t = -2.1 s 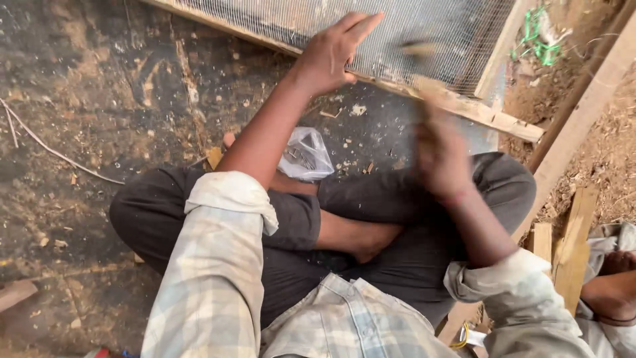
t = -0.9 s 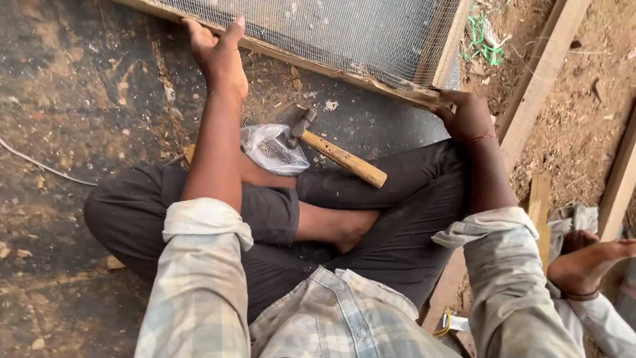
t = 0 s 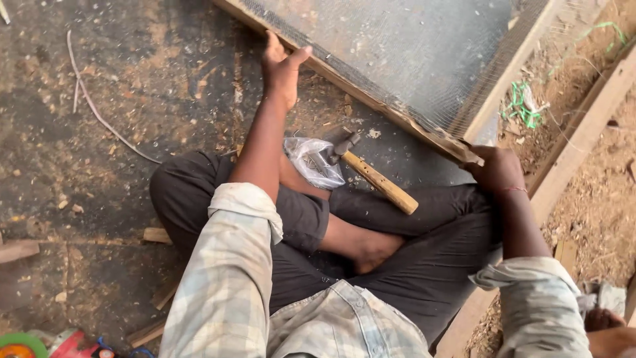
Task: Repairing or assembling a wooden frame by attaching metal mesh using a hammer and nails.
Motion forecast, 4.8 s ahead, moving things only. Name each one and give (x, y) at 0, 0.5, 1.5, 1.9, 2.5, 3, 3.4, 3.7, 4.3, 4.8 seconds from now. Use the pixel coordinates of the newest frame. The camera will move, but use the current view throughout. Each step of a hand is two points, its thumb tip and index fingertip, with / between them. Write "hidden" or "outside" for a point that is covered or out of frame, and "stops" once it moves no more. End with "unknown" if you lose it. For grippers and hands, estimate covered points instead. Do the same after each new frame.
wooden frame with metal mesh: (402, 50) (412, 56) (398, 54) (399, 52) (392, 55) (383, 58) (390, 70) (390, 68) (389, 67) (384, 60)
left hand: (308, 50)/(269, 32) (384, 64)/(371, 13) (429, 126)/(451, 91) (423, 124)/(444, 93) (440, 124)/(441, 95) (422, 122)/(425, 110) (316, 150)/(314, 153) (315, 148)/(315, 149) (318, 145)/(315, 148) (422, 126)/(421, 124)
right hand: (464, 163)/(472, 145) (503, 127)/(504, 120) (448, 131)/(466, 94) (455, 132)/(470, 97) (450, 129)/(470, 97) (447, 132)/(467, 98) (447, 134)/(467, 100) (448, 134)/(470, 100) (445, 134)/(468, 99) (443, 137)/(469, 97)

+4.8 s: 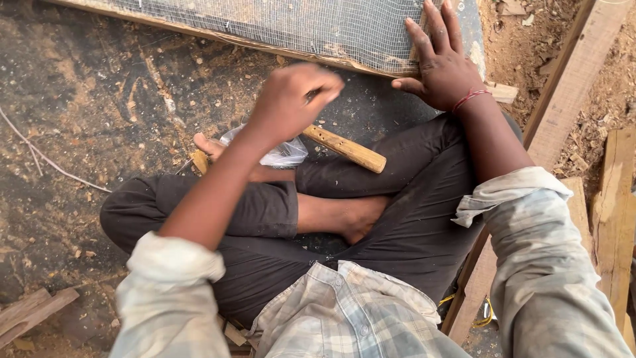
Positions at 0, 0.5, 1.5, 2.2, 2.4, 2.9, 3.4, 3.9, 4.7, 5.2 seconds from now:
wooden-handled hammer: (334, 142) (334, 142) (337, 147) (323, 146) (310, 136) (433, 161) (438, 96) (435, 96) (491, 97) (482, 99)
wooden frame with metal mesh: (288, 24) (286, 23) (279, 19) (280, 19) (278, 20) (277, 18) (270, 17) (266, 10) (270, 17) (270, 18)
left hand: (338, 91)/(339, 88) (410, 53)/(410, 53) (414, 61)/(412, 59) (413, 59)/(409, 64) (418, 62)/(416, 64) (418, 64)/(420, 55) (410, 62)/(405, 43) (409, 61)/(406, 39) (405, 79)/(426, 21) (405, 79)/(426, 23)
right hand: (395, 81)/(408, 23) (395, 95)/(410, 25) (357, 144)/(375, 127) (327, 177)/(340, 154) (325, 158)/(328, 147) (444, 201)/(439, 166) (432, 128)/(462, 84) (424, 128)/(456, 85) (440, 142)/(483, 107) (432, 140)/(471, 104)

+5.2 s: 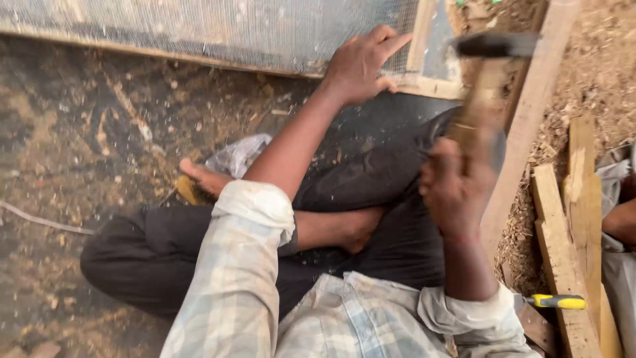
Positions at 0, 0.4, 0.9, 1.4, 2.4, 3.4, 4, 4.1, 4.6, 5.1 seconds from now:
wooden-handled hammer: (482, 97) (443, 99) (462, 93) (459, 91) (445, 87) (450, 93) (451, 86) (451, 86) (449, 85) (454, 79)
wooden frame with metal mesh: (248, 30) (252, 30) (248, 35) (250, 35) (257, 35) (275, 27) stops
small metal nail: hidden hidden hidden hidden hidden hidden hidden hidden (386, 64) (388, 46)
left hand: (394, 81)/(411, 24) (395, 84)/(409, 24) (390, 92)/(404, 24) (388, 97)/(405, 30) (387, 85)/(404, 37) (261, 148)/(261, 150) (257, 143)/(259, 141) (257, 144)/(259, 143) (368, 76)/(378, 64) (388, 46)/(387, 43)
right hand: (436, 142)/(471, 103) (429, 136)/(452, 92) (453, 134)/(456, 94) (461, 139)/(466, 95) (445, 118)/(460, 73) (446, 121)/(459, 77) (448, 116)/(462, 71) (448, 116)/(462, 71) (446, 114)/(458, 67) (452, 112)/(462, 66)

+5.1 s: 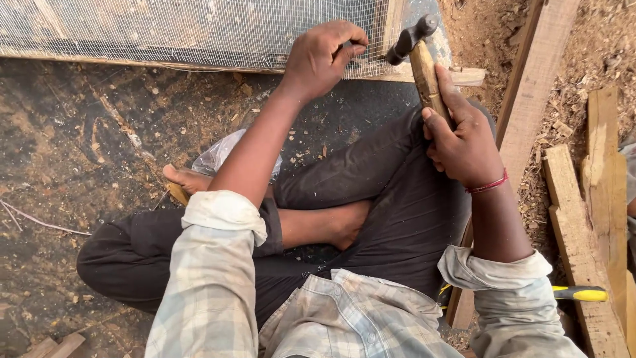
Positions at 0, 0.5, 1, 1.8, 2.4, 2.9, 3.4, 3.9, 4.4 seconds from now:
wooden-handled hammer: (427, 82) (433, 83) (407, 93) (422, 89) (486, 101) (433, 91) (434, 83) (374, 93) (376, 100)
wooden frame with metal mesh: (227, 32) (227, 32) (221, 27) (212, 34) (213, 39) (202, 38) (216, 37) (211, 45) (210, 43)
small metal nail: (364, 48) (361, 59) (358, 62) (356, 64) hidden hidden hidden hidden hidden
left hand: (363, 47)/(363, 45) (360, 58)/(359, 54) (356, 60)/(351, 35) (352, 61)/(348, 25) (338, 46)/(344, 12) (337, 39)/(340, 1) (342, 38)/outside (336, 36)/outside (335, 34)/outside
right hand: (426, 116)/(436, 67) (430, 114)/(443, 66) (398, 131)/(424, 81) (398, 140)/(425, 89) (420, 148)/(458, 116) (418, 141)/(463, 89) (427, 130)/(465, 74) (387, 130)/(399, 84) (385, 130)/(386, 90)

